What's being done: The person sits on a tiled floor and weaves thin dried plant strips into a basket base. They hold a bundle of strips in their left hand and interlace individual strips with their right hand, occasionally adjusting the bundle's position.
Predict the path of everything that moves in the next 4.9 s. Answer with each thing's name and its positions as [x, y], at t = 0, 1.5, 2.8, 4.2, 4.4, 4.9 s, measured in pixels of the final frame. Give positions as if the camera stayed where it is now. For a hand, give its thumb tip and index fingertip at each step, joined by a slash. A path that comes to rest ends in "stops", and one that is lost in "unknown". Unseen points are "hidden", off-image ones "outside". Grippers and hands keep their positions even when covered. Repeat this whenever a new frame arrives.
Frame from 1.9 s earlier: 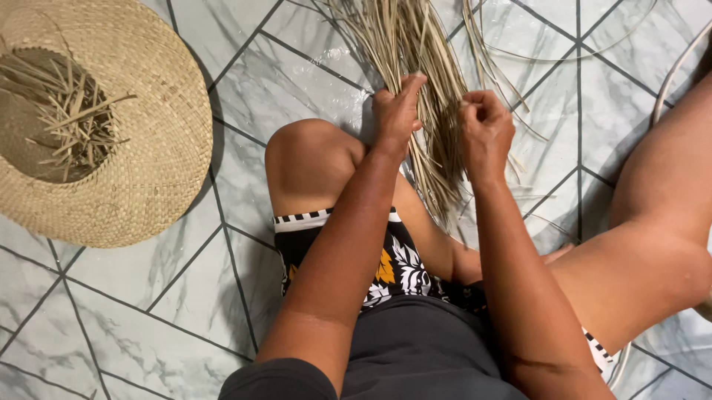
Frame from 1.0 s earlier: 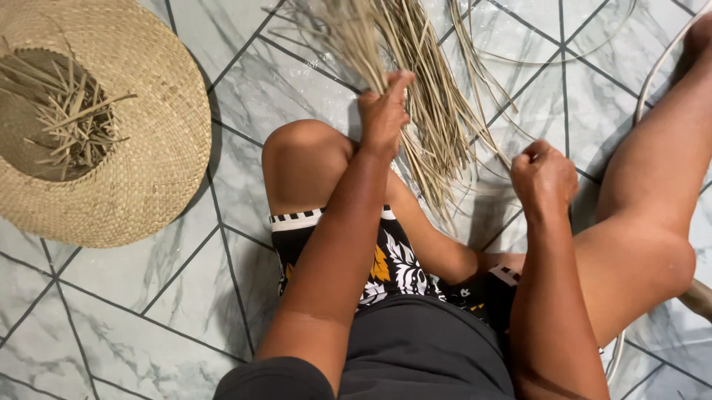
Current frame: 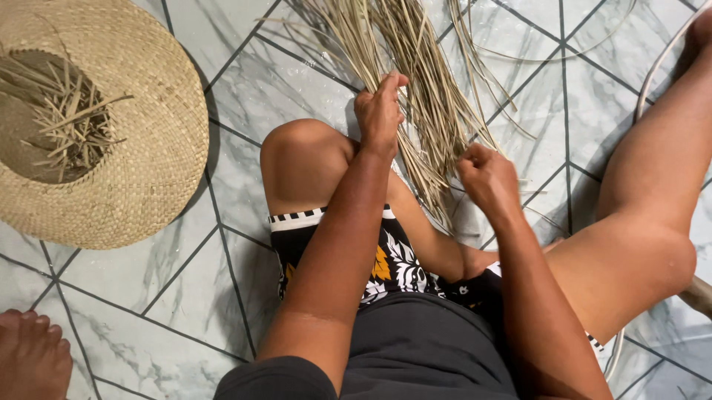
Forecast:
bundle of dried plant strips: [373, 80] [383, 79] stops
left hand: [395, 75]/[406, 86] [408, 64]/[411, 96] [402, 78]/[407, 91] [406, 77]/[414, 90] [407, 73]/[416, 87] [422, 72]/[412, 84]
right hand: [467, 164]/[455, 170] [437, 109]/[439, 104] [424, 108]/[427, 122] [468, 86]/[471, 86] [470, 83]/[463, 84] [430, 100]/[419, 112]

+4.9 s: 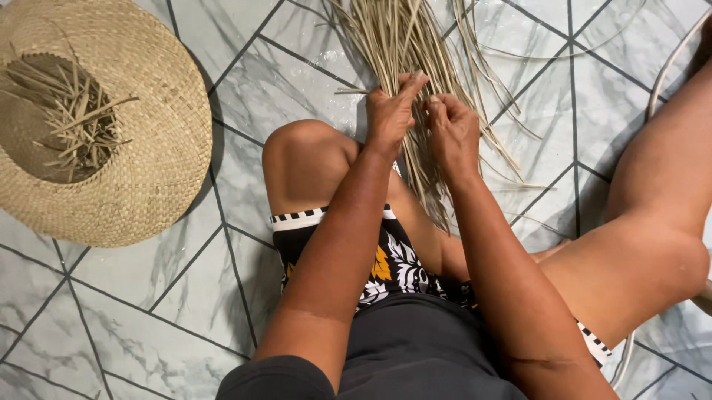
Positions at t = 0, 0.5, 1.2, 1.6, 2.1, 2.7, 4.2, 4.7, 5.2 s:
bundle of dried plant strips: [389, 80] [381, 81] [386, 75] [396, 78] [387, 78] [388, 77] [373, 78] [397, 81] [398, 77]
left hand: [426, 73]/[417, 84] [413, 70]/[415, 75] [406, 71]/[416, 86] [426, 68]/[430, 77] [414, 66]/[429, 74] [411, 67]/[426, 84] [396, 63]/[411, 69] [427, 78]/[439, 87] [436, 71]/[441, 62]
right hand: [434, 100]/[423, 113] [451, 125]/[441, 130] [479, 93]/[480, 90] [443, 130]/[437, 124] [433, 109]/[425, 112] [496, 108]/[493, 106] [538, 139]/[531, 131] [426, 108]/[422, 99] [611, 51]/[688, 11]

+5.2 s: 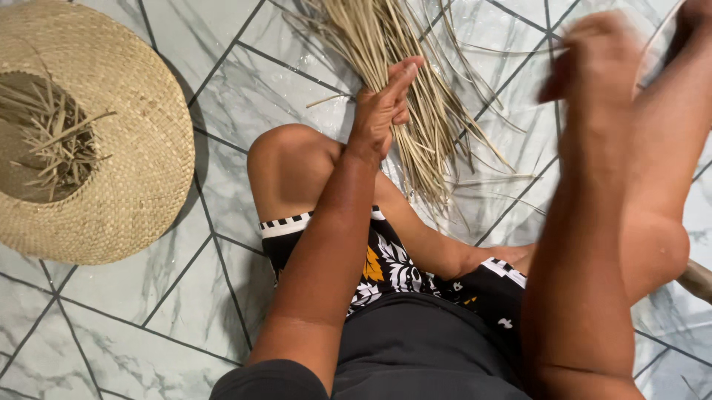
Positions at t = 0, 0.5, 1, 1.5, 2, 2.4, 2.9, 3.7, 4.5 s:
bundle of dried plant strips: [378, 78] [384, 79] [376, 78] [351, 78] [361, 82] [372, 82] [371, 82] [376, 81] [367, 82]
left hand: [415, 70]/[420, 61] [419, 71]/[424, 71] [411, 69]/[417, 67] [366, 67]/[385, 85] [391, 72]/[396, 78] [412, 69]/[409, 72] [412, 74]/[400, 86] [410, 69]/[414, 72] [402, 72]/[407, 75]
right hand: [584, 44]/[656, 1] [412, 63]/[394, 77] [419, 83]/[417, 92] [504, 144]/[493, 142] [433, 86]/[436, 85] [451, 88]/[443, 93] [444, 94]/[437, 95] [429, 92]/[419, 95] [537, 121]/[532, 116]

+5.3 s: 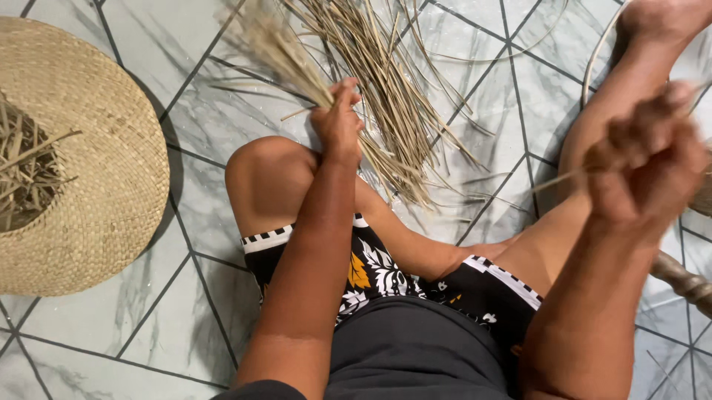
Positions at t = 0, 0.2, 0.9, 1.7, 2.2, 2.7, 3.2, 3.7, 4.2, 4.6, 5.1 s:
bundle of dried plant strips: [323, 97] [356, 91] [356, 90] [360, 95] [350, 93] [354, 95] [334, 96] [336, 96] [347, 82] [334, 91] [342, 93]
left hand: [348, 81]/[352, 83] [384, 75]/[393, 85] [370, 79]/[384, 105] [401, 87]/[401, 94] [390, 85]/[384, 85] [394, 84]/[386, 86] [370, 87]/[366, 92] [372, 84]/[368, 96] [355, 71]/[386, 75] [360, 81]/[370, 94] [359, 82]/[375, 89]
right hand: [678, 119]/[682, 91] [523, 74]/[530, 79] [435, 121]/[441, 120] [420, 138]/[417, 134] [423, 114]/[411, 118] [502, 125]/[498, 121] [407, 140]/[396, 138] [667, 83]/[649, 59] [375, 99]/[368, 95] [412, 106]/[407, 99] [430, 103]/[436, 98]

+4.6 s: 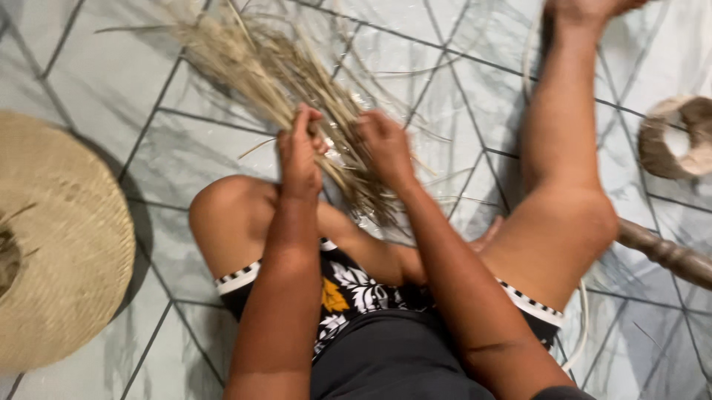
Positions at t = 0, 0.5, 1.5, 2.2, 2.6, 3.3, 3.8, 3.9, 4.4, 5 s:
bundle of dried plant strips: [285, 118] [292, 118] [308, 120] [288, 125] [280, 127] [289, 121] [291, 121] [286, 122] [309, 118] [293, 125]
left hand: [307, 104]/[321, 115] [307, 106]/[324, 110] [339, 110]/[344, 108] [311, 112]/[319, 110] [303, 110]/[312, 115] [300, 103]/[320, 117] [300, 105]/[322, 117] [297, 104]/[319, 115] [337, 106]/[344, 103] [320, 110]/[323, 115]
right hand: [363, 120]/[358, 114] [383, 113]/[388, 108] [349, 132]/[346, 137] [650, 264]/[657, 273] [607, 220]/[621, 228] [359, 186]/[358, 196] [381, 104]/[384, 105] [385, 100]/[380, 104] [367, 118]/[360, 122] [339, 203]/[337, 213]

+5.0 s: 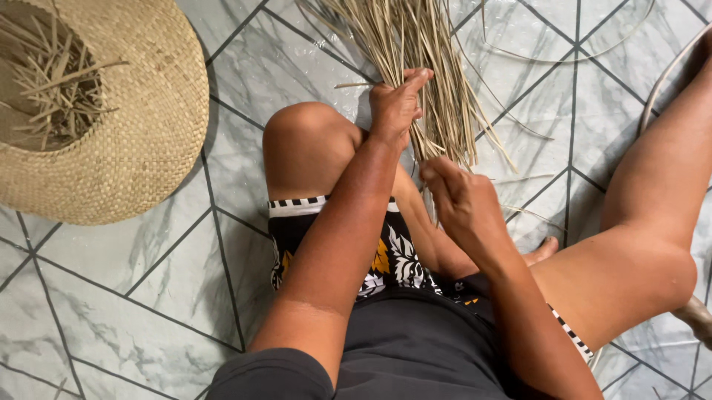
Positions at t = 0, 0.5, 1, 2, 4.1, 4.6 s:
left hand: [427, 71]/[427, 77] [415, 77]/[409, 82] [428, 52]/[453, 64] [400, 59]/[412, 78] [415, 61]/[423, 69] [415, 46]/[440, 56]
right hand: [431, 171]/[421, 180] [670, 310]/[668, 300] [527, 96]/[519, 99] [482, 233]/[476, 248] unknown

